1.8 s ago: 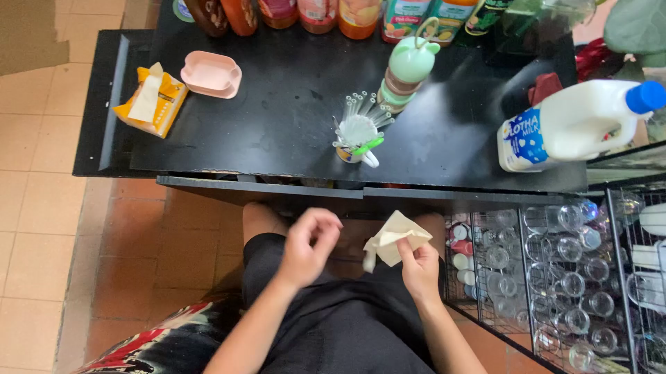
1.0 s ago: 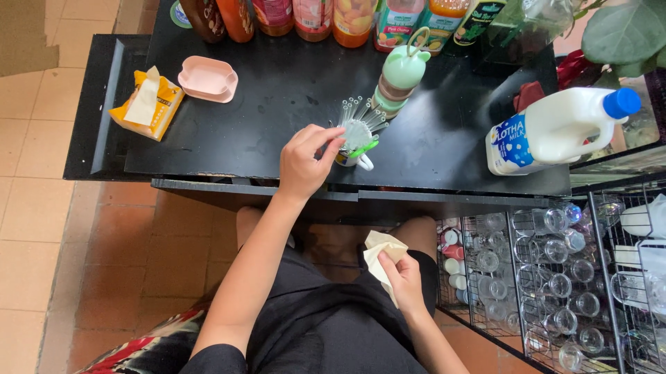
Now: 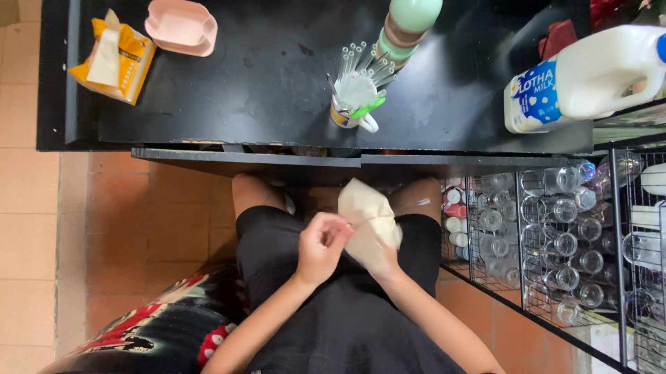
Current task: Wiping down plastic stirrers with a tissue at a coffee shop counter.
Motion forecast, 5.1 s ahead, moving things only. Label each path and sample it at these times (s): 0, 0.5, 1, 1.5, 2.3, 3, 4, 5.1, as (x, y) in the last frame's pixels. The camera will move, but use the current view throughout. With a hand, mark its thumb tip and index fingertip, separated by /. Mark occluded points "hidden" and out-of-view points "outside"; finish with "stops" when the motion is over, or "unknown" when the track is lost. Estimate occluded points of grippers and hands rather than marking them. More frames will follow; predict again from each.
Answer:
cream paper tissue: (367, 218) (385, 204) (361, 206) (368, 202) (393, 200) (384, 199) (388, 198) (367, 199)
clear plastic stirrer: (360, 222) (362, 216) (360, 210) (353, 212) (365, 210) (361, 210) (360, 211) (351, 211)
right hand: (365, 219)/(356, 205) (388, 200)/(383, 193) (358, 211)/(352, 207) (370, 203)/(364, 198) (395, 195)/(392, 189) (378, 203)/(378, 193) (391, 195)/(385, 188) (371, 205)/(368, 196)

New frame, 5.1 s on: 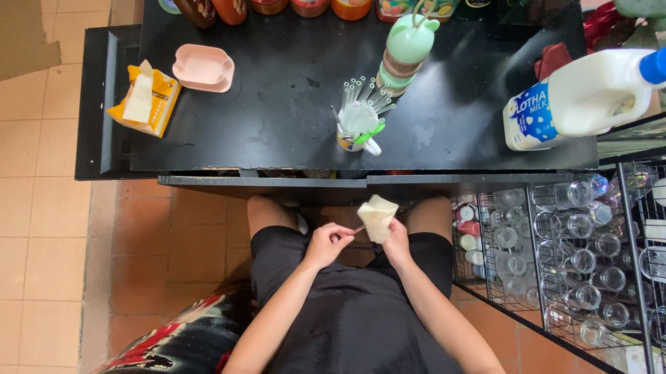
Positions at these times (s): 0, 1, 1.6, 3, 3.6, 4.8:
cream paper tissue: (377, 217) (362, 239) (339, 269) (342, 275) (350, 278) (343, 281)
clear plastic stirrer: (361, 229) (374, 220) (329, 247) (337, 248) hidden (314, 254)
left hand: (351, 239)/(352, 233) (336, 248)/(337, 242) (321, 245)/(323, 229) (331, 249)/(328, 241) (343, 253)/(343, 243) (294, 245)/(287, 239)
right hand: (381, 223)/(377, 214) (373, 245)/(362, 246) (350, 261)/(337, 264) (350, 263)/(341, 268) (360, 261)/(345, 255) (350, 270)/(352, 281)

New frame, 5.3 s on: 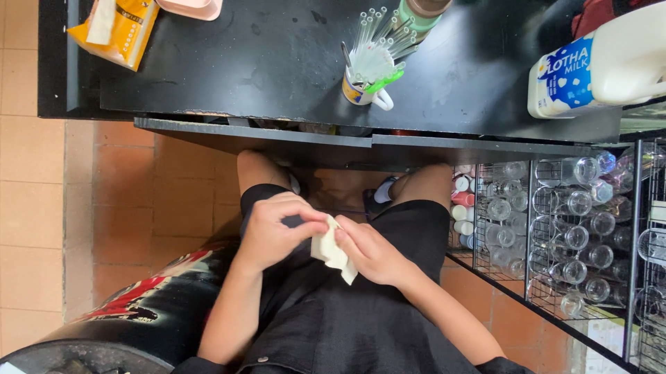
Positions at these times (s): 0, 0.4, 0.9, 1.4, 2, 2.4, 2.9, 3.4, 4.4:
cream paper tissue: (333, 248) (336, 252) (336, 254) (341, 251) (341, 252) (343, 247) (346, 244) (355, 235) (373, 208)
clear plastic stirrer: (307, 222) (304, 224) (329, 222) (332, 222) (336, 222) (329, 218) (318, 214) (332, 226) (359, 253)
left hand: (324, 227)/(322, 216) (281, 213)/(273, 203) (323, 222)/(323, 206) (327, 227)/(330, 218) (329, 220)/(330, 207) (338, 226)/(341, 214) (303, 202)/(298, 192) (339, 230)/(339, 218) (339, 243)/(338, 233)
right hand: (337, 231)/(336, 240) (341, 242)/(342, 252) (341, 241)/(340, 250) (346, 242)/(331, 237) (349, 239)/(340, 245) (350, 225)/(337, 230) (349, 236)/(336, 235) (357, 219)/(347, 222) (383, 206)/(384, 193)

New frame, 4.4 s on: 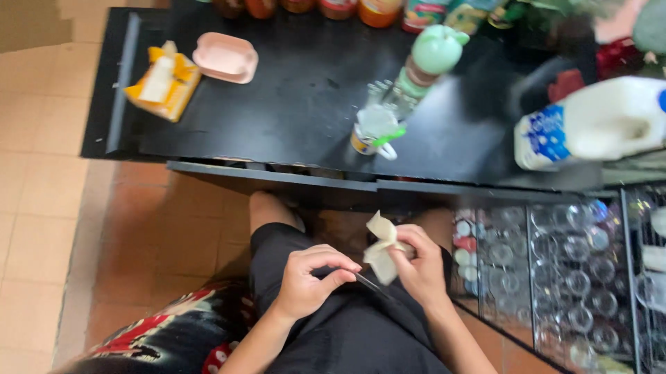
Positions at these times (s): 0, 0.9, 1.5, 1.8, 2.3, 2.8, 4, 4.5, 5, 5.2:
cream paper tissue: (382, 246) (352, 273) (353, 268) (358, 271) (358, 264) (362, 264) (373, 228) (376, 226) (385, 223) (389, 224)
clear plastic stirrer: (373, 286) (348, 259) (339, 250) (348, 257) hidden hidden (355, 241) (360, 242) (365, 243) (368, 242)
left hand: (354, 275)/(353, 267) (341, 250)/(337, 244) (330, 241)/(327, 234) (339, 249)/(336, 242) (382, 346)/(371, 325) (305, 373)/outside (353, 249)/(358, 257) (357, 248)/(363, 256) stops
right hand: (391, 244)/(392, 232) (353, 272)/(344, 275) (353, 266)/(350, 275) (358, 269)/(352, 278) (359, 261)/(349, 269) (365, 256)/(351, 261) (382, 227)/(370, 216) (377, 225)/(365, 221) (390, 219)/(379, 215) (391, 220)/(380, 216)

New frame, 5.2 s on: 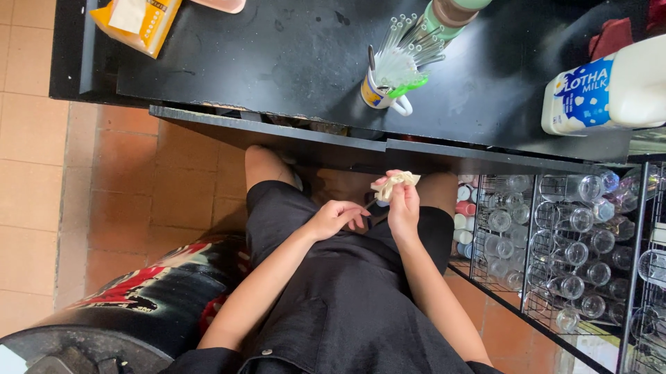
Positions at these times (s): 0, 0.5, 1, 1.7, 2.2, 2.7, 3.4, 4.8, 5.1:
cream paper tissue: (395, 184) (374, 183) (387, 179) (364, 188) (389, 178) (398, 177) (371, 196) (353, 210) (347, 202)
clear plastic stirrer: (371, 203) (377, 181) (362, 192) (373, 180) (364, 191) (367, 192) (376, 176) (341, 196) (342, 191)
left hand: (358, 209)/(367, 213) (358, 206)/(351, 204) (354, 202)/(354, 197) (353, 200)/(349, 202) (353, 201)/(358, 193) (357, 204)/(363, 204) (354, 208)/(353, 211) (330, 183)/(331, 177) (336, 188)/(339, 181)
right hand: (398, 180)/(387, 175) (378, 178)/(365, 173) (396, 176)/(383, 164) (367, 186)/(357, 176) (391, 175)/(385, 164) (400, 173)/(393, 160) (369, 196)/(360, 188) (355, 208)/(348, 209) (350, 200)/(344, 201)

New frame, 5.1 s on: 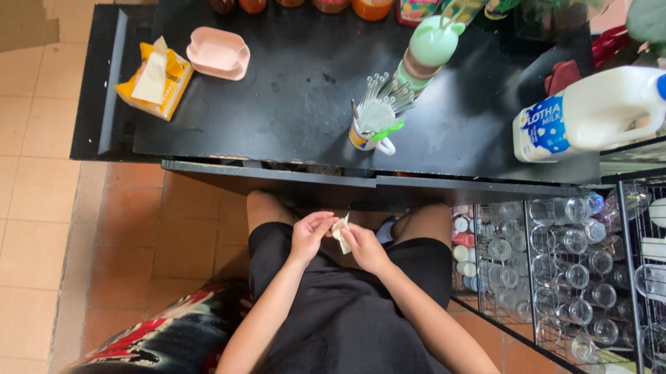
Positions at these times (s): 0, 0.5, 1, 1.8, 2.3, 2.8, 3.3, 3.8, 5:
cream paper tissue: (340, 233) (356, 240) (346, 242) (350, 239) (347, 230) (352, 230) (344, 227) (344, 234) (380, 221)
clear plastic stirrer: (335, 223) (332, 223) (330, 228) (332, 222) (335, 217) (332, 214) (330, 214) (333, 220) (339, 118)
left hand: (330, 220)/(332, 214) (312, 211)/(315, 202) (317, 215)/(315, 209) (317, 210)/(321, 201) (326, 211)/(327, 200) (315, 203)/(317, 194) (320, 206)/(321, 195) (327, 214)/(327, 204) (332, 159)/(340, 155)
right hand: (343, 230)/(337, 232) (356, 234)/(344, 239) (346, 240)/(339, 243) (351, 236)/(342, 241) (348, 227)/(343, 231) (352, 231)/(347, 238) (346, 225)/(341, 230) (344, 231)/(339, 240) (381, 217)/(366, 217)

